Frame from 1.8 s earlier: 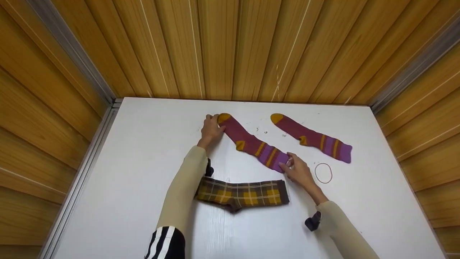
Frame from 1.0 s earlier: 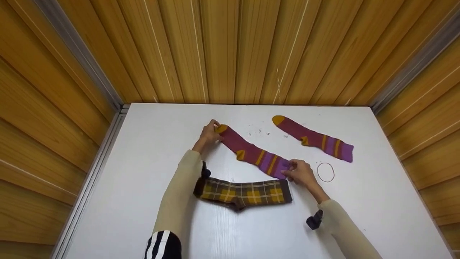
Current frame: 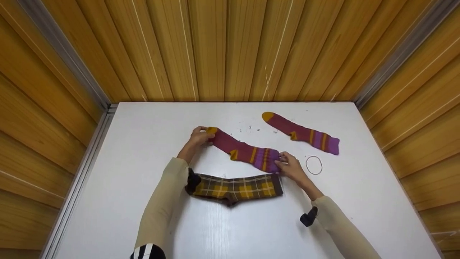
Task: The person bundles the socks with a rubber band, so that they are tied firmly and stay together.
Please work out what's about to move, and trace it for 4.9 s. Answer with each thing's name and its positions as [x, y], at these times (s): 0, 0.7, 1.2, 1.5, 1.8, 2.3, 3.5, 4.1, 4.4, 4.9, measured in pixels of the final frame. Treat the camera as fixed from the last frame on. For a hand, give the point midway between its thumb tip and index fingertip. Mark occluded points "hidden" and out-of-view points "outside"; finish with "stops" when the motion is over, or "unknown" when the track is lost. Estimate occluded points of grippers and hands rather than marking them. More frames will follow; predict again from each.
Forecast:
maroon and purple striped sock: [243, 152] [245, 155] [246, 159] [246, 163] [244, 166] [241, 181] [236, 187] stops
left hand: [215, 135] [218, 133] [215, 137] [213, 143] [208, 151] [202, 169] [196, 184] [198, 181] [196, 183] [199, 178]
right hand: [280, 162] [286, 155] [290, 154] [292, 153] [292, 156] [290, 168] [283, 181] [281, 180] [278, 184] [279, 185]

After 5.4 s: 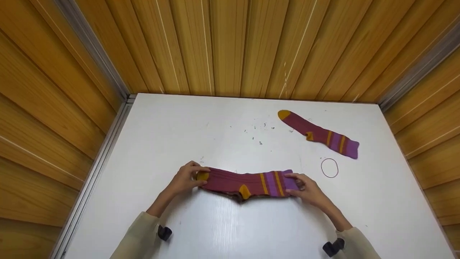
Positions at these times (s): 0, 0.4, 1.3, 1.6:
left hand: [212, 179] [214, 167] [277, 119] [289, 116]
right hand: [290, 186] [296, 183] [362, 154] [366, 153]

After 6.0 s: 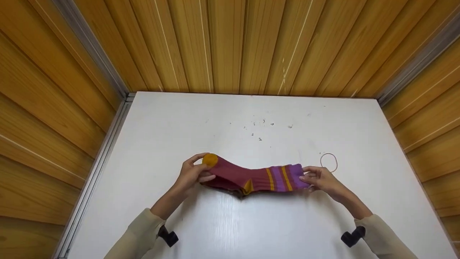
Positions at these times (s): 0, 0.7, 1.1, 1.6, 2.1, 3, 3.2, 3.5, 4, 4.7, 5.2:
left hand: [214, 163] [210, 170] [206, 170] [203, 173] [215, 172] [227, 172] [237, 171] [250, 177] [250, 179] [249, 179] [255, 176]
right hand: [303, 178] [297, 178] [297, 178] [297, 179] [296, 175] [288, 175] [288, 175] [286, 175] [285, 179] [286, 180] [287, 171]

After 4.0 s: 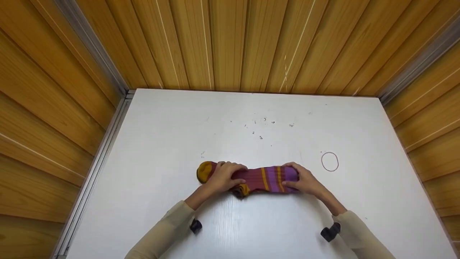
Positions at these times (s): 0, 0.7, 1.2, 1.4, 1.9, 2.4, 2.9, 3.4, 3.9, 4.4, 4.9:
maroon and purple striped sock: [250, 178] [250, 179] [253, 179] [252, 178] [251, 186] [250, 188] [250, 186] [249, 183] stops
left hand: [251, 177] [250, 177] [256, 175] [264, 174] [274, 174] [276, 180] [272, 177] [269, 172] stops
right hand: [286, 178] [287, 179] [288, 170] [286, 170] [281, 171] [279, 176] [282, 176] [280, 175] [305, 162] [333, 163] [333, 168]

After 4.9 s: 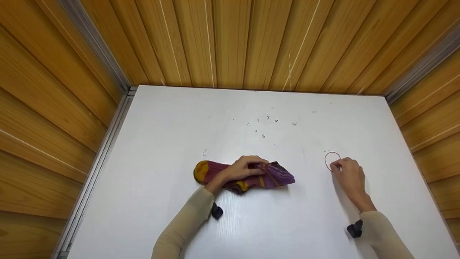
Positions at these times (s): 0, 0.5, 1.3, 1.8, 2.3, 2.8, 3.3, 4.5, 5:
red rubber band: [333, 161] [332, 161] [330, 159] [328, 159] [325, 159] [319, 164] [318, 161] [278, 169] [269, 171]
right hand: [337, 168] [332, 166] [327, 166] [328, 164] [323, 165] [320, 165] [319, 157] [281, 171] [274, 172]

